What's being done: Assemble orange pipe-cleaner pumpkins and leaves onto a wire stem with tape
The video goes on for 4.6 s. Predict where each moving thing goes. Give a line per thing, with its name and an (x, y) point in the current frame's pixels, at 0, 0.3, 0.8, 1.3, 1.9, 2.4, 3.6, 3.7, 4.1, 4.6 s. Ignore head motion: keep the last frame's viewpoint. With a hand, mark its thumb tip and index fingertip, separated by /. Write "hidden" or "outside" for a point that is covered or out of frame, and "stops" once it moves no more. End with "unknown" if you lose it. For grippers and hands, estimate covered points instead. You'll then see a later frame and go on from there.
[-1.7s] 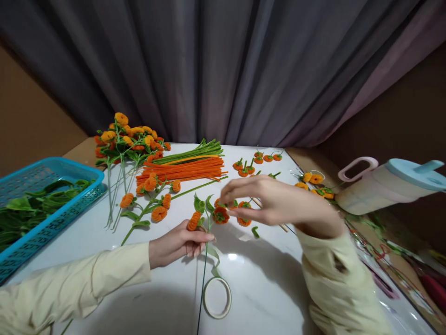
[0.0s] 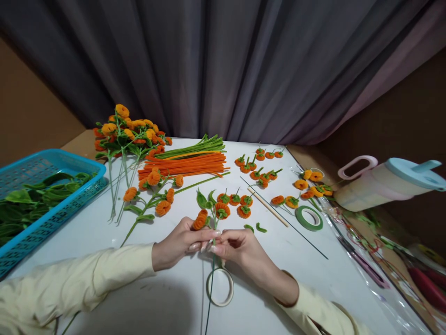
left hand: (218, 233)/(196, 248) (220, 240)/(208, 250) (219, 212)/(218, 230) (225, 232)/(213, 242) (228, 233)/(217, 243) (233, 237)/(222, 247) (234, 226)/(228, 230) (233, 225)/(227, 227) (231, 223)/(228, 224) (228, 222)/(224, 227)
right hand: (212, 248)/(217, 256) (214, 246)/(219, 258) (211, 246)/(221, 261) (213, 247)/(217, 261) (216, 251)/(220, 257) (218, 256)/(210, 255) (218, 247)/(213, 253) stops

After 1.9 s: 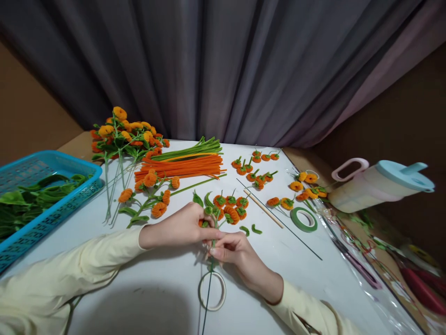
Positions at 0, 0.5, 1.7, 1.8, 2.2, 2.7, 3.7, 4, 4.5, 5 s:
left hand: (222, 234)/(212, 244) (227, 238)/(216, 247) (228, 227)/(223, 230) (228, 225)/(222, 228) (226, 224)/(222, 225) (222, 223)/(219, 227) (222, 231)/(220, 222) (222, 228)/(219, 222) (219, 217)/(223, 228) (221, 217)/(222, 228)
right hand: (210, 252)/(214, 258) (212, 257)/(205, 255) (212, 248)/(208, 254) (212, 247)/(207, 255) (212, 248)/(209, 255) (210, 249)/(214, 262) (208, 248)/(204, 255) (208, 248)/(206, 258) (208, 249)/(204, 255) (208, 245)/(207, 257)

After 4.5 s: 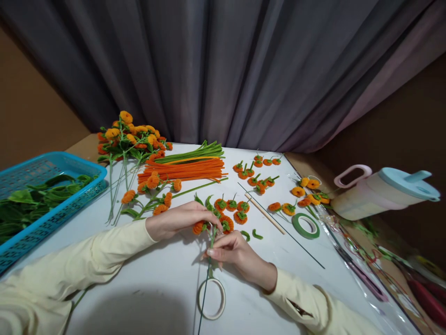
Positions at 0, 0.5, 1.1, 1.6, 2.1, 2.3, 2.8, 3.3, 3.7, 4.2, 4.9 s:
left hand: (220, 221)/(223, 232) (222, 221)/(222, 232) (222, 225)/(224, 233) (223, 224)/(221, 234) (224, 227)/(221, 235) (218, 227)/(221, 231) (206, 208)/(223, 202) (210, 236)/(225, 232) (220, 233)/(218, 233) (218, 235)/(216, 232) (218, 236)/(219, 231)

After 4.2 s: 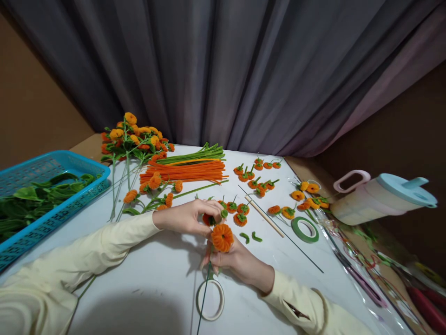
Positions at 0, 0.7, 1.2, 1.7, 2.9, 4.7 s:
left hand: (218, 236)/(216, 233) (218, 237)/(219, 232) (216, 237)/(221, 233) (199, 254)/(206, 246) (215, 237)/(199, 246) (216, 238)/(206, 244)
right hand: (207, 260)/(205, 264) (208, 258)/(206, 262) (208, 257)/(205, 264) (207, 250)/(205, 266) (266, 239)/(247, 234) unknown

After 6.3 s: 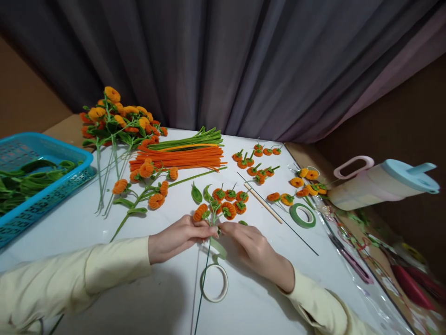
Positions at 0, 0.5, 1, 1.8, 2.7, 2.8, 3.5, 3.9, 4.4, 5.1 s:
small green pipe-cleaner piece: (218, 231) (222, 231) (219, 233) (217, 236) (218, 235) (218, 234) (219, 242) (219, 243) (220, 239) (224, 241)
left hand: (216, 230)/(213, 236) (219, 231)/(209, 242) (217, 231)/(212, 241) (218, 235)/(206, 241) (219, 233)/(209, 242) (219, 233)/(210, 242) (222, 235)/(202, 245) (223, 237)/(211, 248) (224, 237)/(216, 245) (223, 236)/(202, 245)
right hand: (235, 234)/(219, 231) (237, 232)/(225, 233) (231, 239)/(217, 236) (222, 242)/(219, 249) (227, 241)/(224, 253) (228, 242)/(226, 255) (229, 247)/(235, 264) (228, 248)/(234, 263) (224, 242)/(230, 252) (236, 243)/(231, 252)

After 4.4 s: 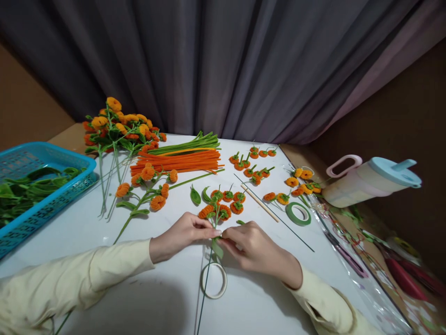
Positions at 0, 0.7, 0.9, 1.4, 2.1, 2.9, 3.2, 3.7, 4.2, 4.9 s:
pale green tape roll: (213, 280) (213, 280) (213, 280) (213, 280) (213, 280) (213, 280) (213, 280) (213, 280) (213, 280) (218, 271)
small green pipe-cleaner piece: (218, 237) (221, 238) (222, 239) (218, 240) (217, 241) (215, 240) (214, 240) (213, 241) (213, 245) (211, 249)
left hand: (221, 235)/(215, 243) (221, 234)/(201, 244) (220, 235)/(200, 243) (220, 236)/(214, 246) (220, 234)/(217, 244) (218, 231)/(213, 240) (217, 231)/(214, 238) (217, 234)/(220, 237) (220, 238)/(216, 243) (219, 243)/(215, 245)
right hand: (222, 240)/(228, 249) (233, 240)/(229, 249) (235, 241)/(231, 251) (228, 245)/(229, 258) (210, 247)/(220, 247) (216, 240)/(216, 262) (216, 241)/(210, 256) (215, 241)/(216, 262) (212, 246)/(214, 267) (215, 250)/(216, 268)

